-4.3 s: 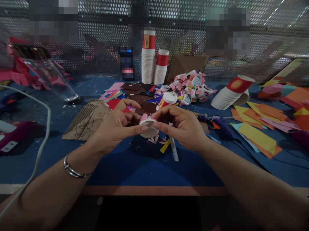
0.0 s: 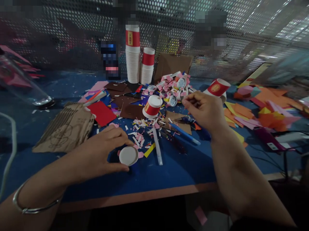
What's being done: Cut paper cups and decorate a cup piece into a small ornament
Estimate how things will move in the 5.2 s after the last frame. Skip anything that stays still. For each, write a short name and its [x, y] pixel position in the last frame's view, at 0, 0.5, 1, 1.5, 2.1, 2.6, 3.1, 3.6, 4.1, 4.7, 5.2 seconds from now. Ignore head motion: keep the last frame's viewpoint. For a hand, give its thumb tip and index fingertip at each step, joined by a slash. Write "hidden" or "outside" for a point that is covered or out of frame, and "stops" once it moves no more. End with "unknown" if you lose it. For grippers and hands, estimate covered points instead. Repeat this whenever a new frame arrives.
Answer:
blue marker pen: [184, 133] [184, 133] hidden hidden [174, 127] [155, 142] [166, 156] [151, 162] [139, 166] [136, 166] [140, 165]
left hand: [132, 169]/[135, 149] [129, 167]/[134, 148] [129, 165]/[134, 150] [128, 166]/[135, 150] [129, 165]/[135, 150] [129, 166]/[135, 150] [129, 165]/[134, 150] [129, 165]/[135, 151] [127, 160]/[133, 152] [123, 159]/[128, 155] [127, 163]/[130, 152]
right hand: [183, 102]/[183, 104] [178, 112]/[177, 112] [161, 143]/[155, 143] [165, 141]/[160, 141] [184, 135]/[177, 128] [167, 147]/[161, 149] [162, 151]/[160, 146] [146, 163]/[140, 159] [137, 167]/[127, 161] [134, 167]/[124, 162] [137, 162]/[133, 163]

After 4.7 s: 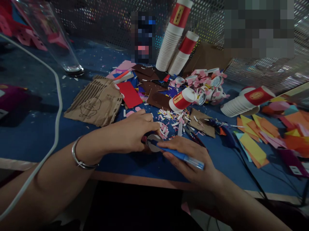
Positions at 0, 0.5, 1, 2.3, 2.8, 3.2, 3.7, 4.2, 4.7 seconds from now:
blue marker pen: [179, 155] [187, 155] [176, 136] [185, 141] [187, 145] [183, 145] [187, 149] [183, 145] [191, 149]
left hand: [146, 144]/[152, 141] [149, 148]/[153, 139] [153, 147]/[152, 141] [152, 148]/[154, 140] stops
right hand: [165, 154]/[157, 148] [171, 150]/[167, 151] [160, 135]/[162, 147] [171, 139]/[168, 147] [170, 140]/[165, 145] [166, 143]/[161, 146] [172, 145]/[168, 153] [168, 142]/[162, 143] [174, 143]/[171, 153]

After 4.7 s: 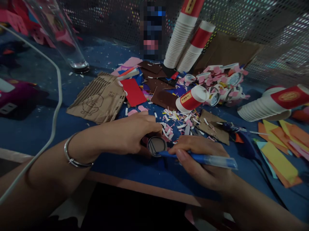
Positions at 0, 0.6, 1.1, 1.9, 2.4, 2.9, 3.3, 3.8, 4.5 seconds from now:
blue marker pen: [198, 158] [194, 156] [199, 157] [198, 155] [198, 150] [202, 155] [199, 150] [196, 149] [213, 153]
right hand: [177, 149]/[173, 160] [174, 148]/[169, 156] [177, 147]/[174, 160] [177, 145]/[174, 156] [176, 141]/[171, 149] [180, 145]/[178, 158] [179, 140]/[175, 149] [177, 140]/[172, 148] [190, 139]/[181, 150]

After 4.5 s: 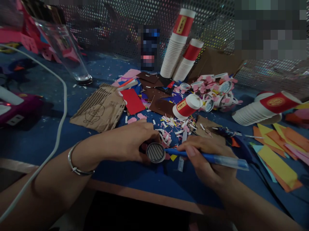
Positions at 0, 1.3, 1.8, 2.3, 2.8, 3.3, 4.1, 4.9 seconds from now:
blue marker pen: [207, 158] [194, 161] [191, 160] [190, 160] [188, 159] [185, 158] [189, 156] [188, 163]
right hand: [185, 145]/[177, 155] [176, 150]/[172, 159] [175, 151]/[169, 159] [174, 151]/[168, 159] [171, 151]/[167, 159] [167, 151]/[163, 158] [172, 147]/[167, 154] [171, 153]/[167, 164]

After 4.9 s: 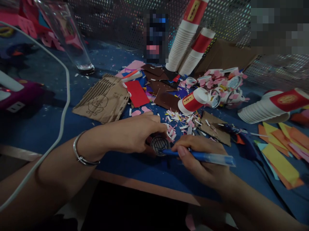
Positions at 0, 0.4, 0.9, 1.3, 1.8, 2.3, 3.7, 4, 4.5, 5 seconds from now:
blue marker pen: [197, 156] [191, 153] [192, 153] [200, 150] [199, 152] [200, 156] [197, 152] [193, 155] [193, 155] [196, 157]
left hand: [153, 151]/[160, 143] [153, 150]/[159, 142] [153, 150]/[159, 143] [155, 152]/[161, 141] [155, 152]/[160, 142] [154, 151]/[162, 142] [155, 151]/[159, 142] [150, 147]/[158, 143] [151, 148]/[159, 143] [150, 145]/[162, 142]
right hand: [178, 146]/[175, 157] [174, 145]/[170, 153] [174, 144]/[169, 152] [180, 139]/[175, 147] [179, 141]/[174, 150] [179, 145]/[174, 154] [178, 141]/[172, 149] [175, 145]/[168, 152] [175, 147]/[169, 155] [177, 147]/[173, 157]

